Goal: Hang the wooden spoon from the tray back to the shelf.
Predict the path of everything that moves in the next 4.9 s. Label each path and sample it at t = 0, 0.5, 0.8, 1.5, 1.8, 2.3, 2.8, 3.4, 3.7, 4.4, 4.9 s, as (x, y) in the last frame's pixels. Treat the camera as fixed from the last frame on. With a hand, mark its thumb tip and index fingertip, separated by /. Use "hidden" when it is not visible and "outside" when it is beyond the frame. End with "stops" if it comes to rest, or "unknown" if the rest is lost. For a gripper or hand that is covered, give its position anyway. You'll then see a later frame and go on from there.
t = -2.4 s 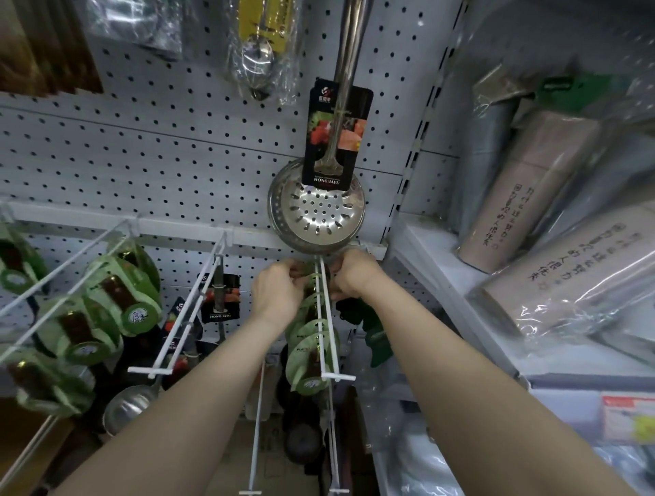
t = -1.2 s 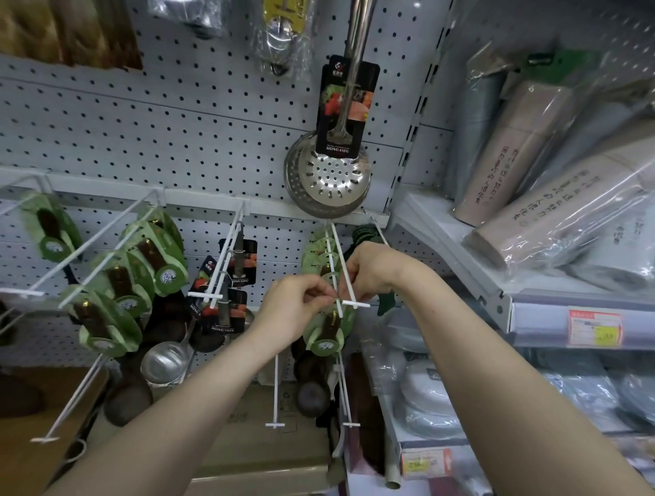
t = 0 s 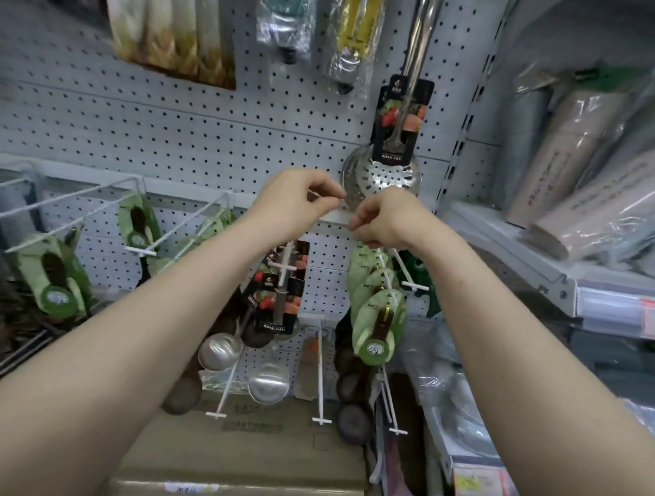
steel ladle with black card: (275, 325) (275, 325) (272, 320) (282, 342) (283, 345) (277, 359) (282, 350) (268, 307) (268, 321) (250, 294) (250, 294)
steel ladle with black card: (246, 307) (246, 307) (246, 307) (264, 297) (265, 297) (259, 320) (272, 321) (264, 283) (264, 283) (264, 283) (273, 297)
left hand: (338, 197)/(348, 195) (264, 260)/(274, 244) (258, 312)/(262, 290) (235, 343)/(241, 310) (240, 325)/(245, 303) (245, 342)/(250, 335) (267, 347)/(276, 339) (272, 250)/(279, 236) (286, 245)/(292, 237) (288, 237)/(291, 232) (278, 250)/(284, 251)
right hand: (356, 234)/(352, 232) (303, 282)/(304, 263) (280, 326)/(298, 301) (267, 362)/(263, 362) (264, 366)/(262, 365) (261, 381)/(258, 380) (270, 382)/(266, 378) (315, 253)/(309, 247) (291, 244)/(292, 241) (288, 233)/(285, 231) (293, 258)/(290, 264)

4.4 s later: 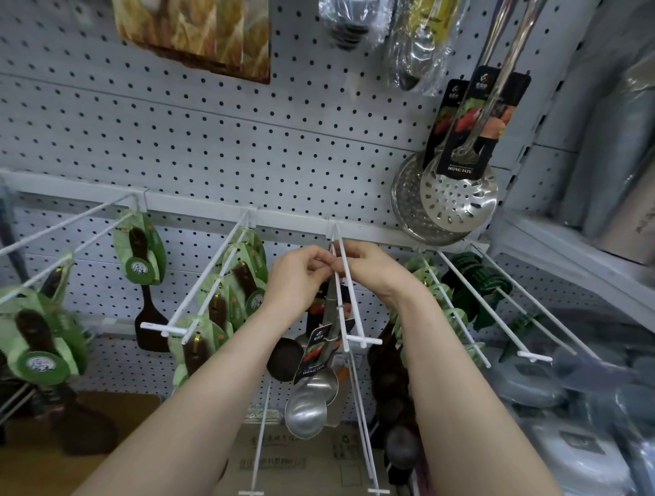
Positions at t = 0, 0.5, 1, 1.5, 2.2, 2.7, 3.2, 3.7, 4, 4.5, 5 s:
steel ladle with black card: (318, 358) (318, 358) (314, 396) (329, 374) stops
steel ladle with black card: (323, 327) (318, 345) (320, 330) stops
wooden spoon with green card: (198, 363) (198, 363) (198, 363) (198, 363) (198, 363) (201, 402) (210, 391) (200, 384) (197, 381) (194, 381) (210, 364)
wooden spoon with green card: (257, 304) (257, 304) (257, 304) (257, 304) (257, 304) (257, 304) (256, 328) (248, 321) (241, 326) (236, 336) hidden
left hand: (331, 268)/(340, 266) (329, 292)/(336, 294) (324, 331)/(336, 318) (298, 378)/(294, 332) (181, 487)/(192, 461) (200, 416)/(195, 361) (234, 403)/(229, 358) (218, 386)/(215, 364) (215, 386)/(211, 371) (219, 393)/(220, 383) (183, 302)/(191, 275)
right hand: (330, 263)/(324, 258) (344, 299)/(340, 306) (341, 331)/(337, 324) (346, 387)/(366, 361) (243, 485)/(239, 476) (228, 407)/(229, 386) (269, 353)/(273, 330) (260, 337)/(262, 322) (248, 342)/(247, 334) (237, 354)/(232, 350) (270, 262)/(267, 247)

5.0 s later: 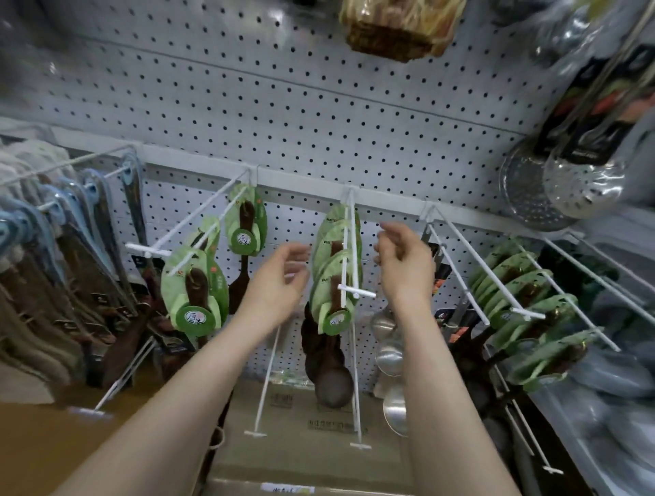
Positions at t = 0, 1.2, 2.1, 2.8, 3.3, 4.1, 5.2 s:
wooden spoon with green card: (336, 330) (336, 330) (336, 330) (321, 352) stops
left hand: (305, 271)/(310, 247) (338, 210)/(341, 204) (337, 243)/(340, 244) (339, 270)/(341, 268) (340, 278)/(341, 278) (351, 257)/(349, 254) (314, 256)/(319, 251)
right hand: (385, 238)/(379, 224) (359, 216)/(359, 209) (355, 245)/(353, 246) (352, 271)/(351, 268) (353, 278)/(349, 272) (351, 248)/(351, 244) (381, 242)/(368, 234)

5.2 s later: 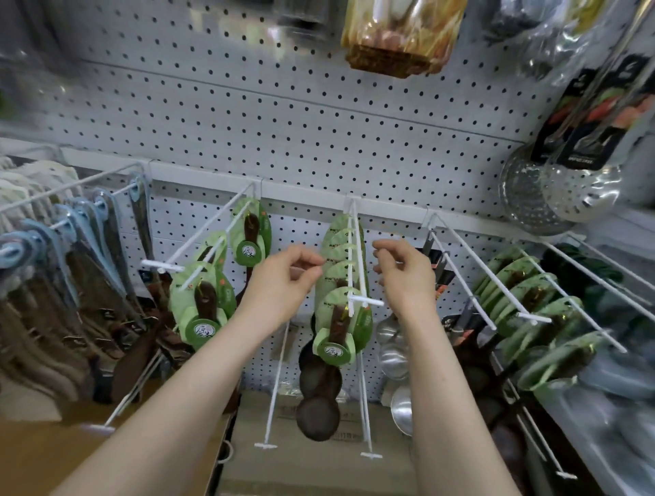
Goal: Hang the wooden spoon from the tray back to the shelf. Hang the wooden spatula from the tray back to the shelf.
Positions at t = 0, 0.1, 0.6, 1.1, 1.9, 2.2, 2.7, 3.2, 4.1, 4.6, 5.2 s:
dark wooden spatula with green card: (206, 335) (206, 335) (206, 335) (206, 335) (206, 335) (206, 335) (213, 340) (209, 366) (199, 339) stops
dark wooden spatula with green card: (172, 315) (172, 315) (172, 315) (172, 315) (179, 304) (170, 315) (147, 316) (177, 347) (187, 290) (220, 289) (240, 284)
dark wooden spatula with green card: (250, 258) (250, 258) (250, 258) (250, 258) (250, 258) (250, 258) (250, 258) (250, 258) (250, 258) (250, 258) (252, 238)
left hand: (320, 267)/(325, 262) (312, 274)/(318, 269) (265, 349)/(272, 346) (160, 374)/(169, 369) (116, 364)/(135, 332) (107, 359)/(126, 344) (82, 352)/(101, 343) (136, 398)/(149, 381) (183, 216)/(193, 203) (214, 243)/(219, 232) (227, 221)/(225, 215)
right hand: (385, 251)/(372, 243) (383, 265)/(369, 258) (361, 361)/(361, 342) (222, 377)/(220, 365) (142, 366)/(128, 364) (127, 380)/(121, 372) (208, 362)/(212, 369) (207, 399)/(212, 405) (252, 219)/(256, 206) (229, 245)/(229, 240) (240, 226)/(238, 223)

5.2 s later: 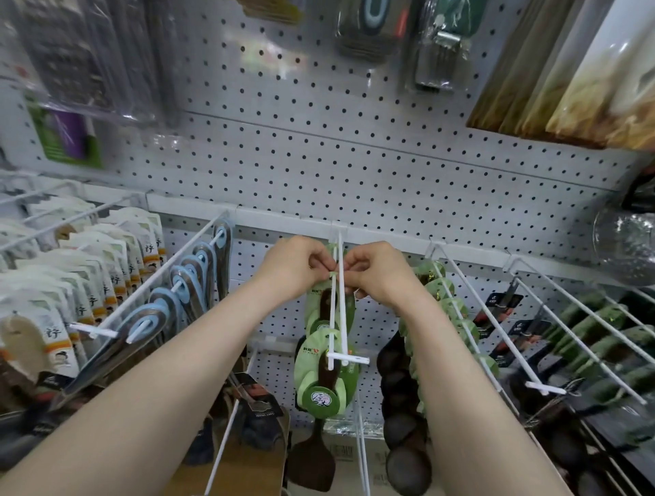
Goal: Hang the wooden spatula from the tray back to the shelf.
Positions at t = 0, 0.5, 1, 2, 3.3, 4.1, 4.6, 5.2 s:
dark wooden spatula with green card: (320, 409) (311, 397) (324, 407) (289, 395) stops
steel spatula with blue-tipped handle: (77, 387) (77, 387) (77, 387) (77, 387) (65, 391) (94, 451) (161, 419) (159, 409)
left hand: (327, 274)/(334, 271) (331, 328)/(333, 321) (327, 329)/(331, 323) (217, 410)/(236, 393) (44, 404)/(67, 374) (103, 445)/(99, 443) (160, 415)/(164, 391) (191, 405)/(199, 368)
right hand: (341, 279)/(340, 277) (334, 326)/(336, 324) (339, 329)/(339, 322) (310, 396)/(332, 390) (91, 355)/(94, 375) (113, 394)/(119, 408) (231, 385)/(228, 373) (204, 369)/(206, 369)

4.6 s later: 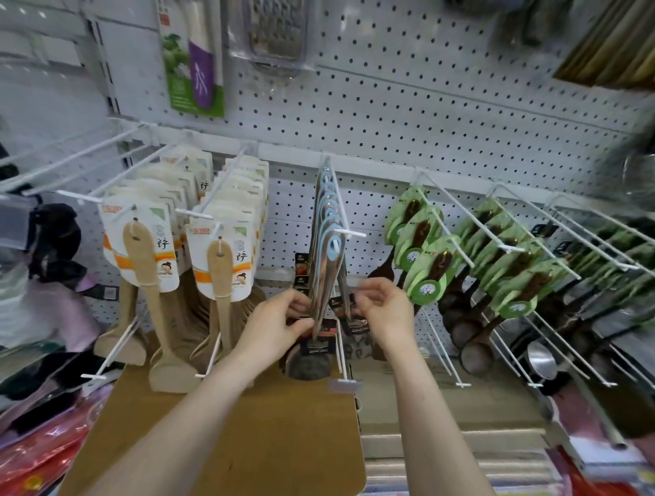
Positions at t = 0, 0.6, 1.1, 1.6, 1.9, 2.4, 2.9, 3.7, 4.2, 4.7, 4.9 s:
steel spatula with blue-tipped handle: (316, 322) (311, 317) (309, 319) (294, 325) (284, 339) (298, 348) (298, 323) (314, 312) (316, 318) stops
steel spatula with blue-tipped handle: (348, 312) (349, 313) (358, 322) (367, 325) (346, 333) (325, 346) (317, 325) (324, 304) (324, 305) hidden hidden
left hand: (312, 320)/(309, 304) (333, 312)/(328, 287) (328, 315)/(328, 308) (312, 320)/(311, 319) (316, 325)/(310, 328) (332, 332)/(337, 329) (327, 315)/(325, 318) (352, 293)/(327, 262) (349, 263)/(326, 223) (315, 183)/(327, 173) (325, 190)/(328, 181)
right hand: (357, 297)/(356, 288) (333, 287)/(331, 288) (339, 298)/(342, 305) (347, 302)/(361, 314) (332, 308)/(334, 312) (324, 308)/(311, 307) (320, 296)/(307, 298) (361, 217)/(356, 210) (363, 193)/(356, 184) (341, 196)/(334, 188) (331, 193)/(332, 189)

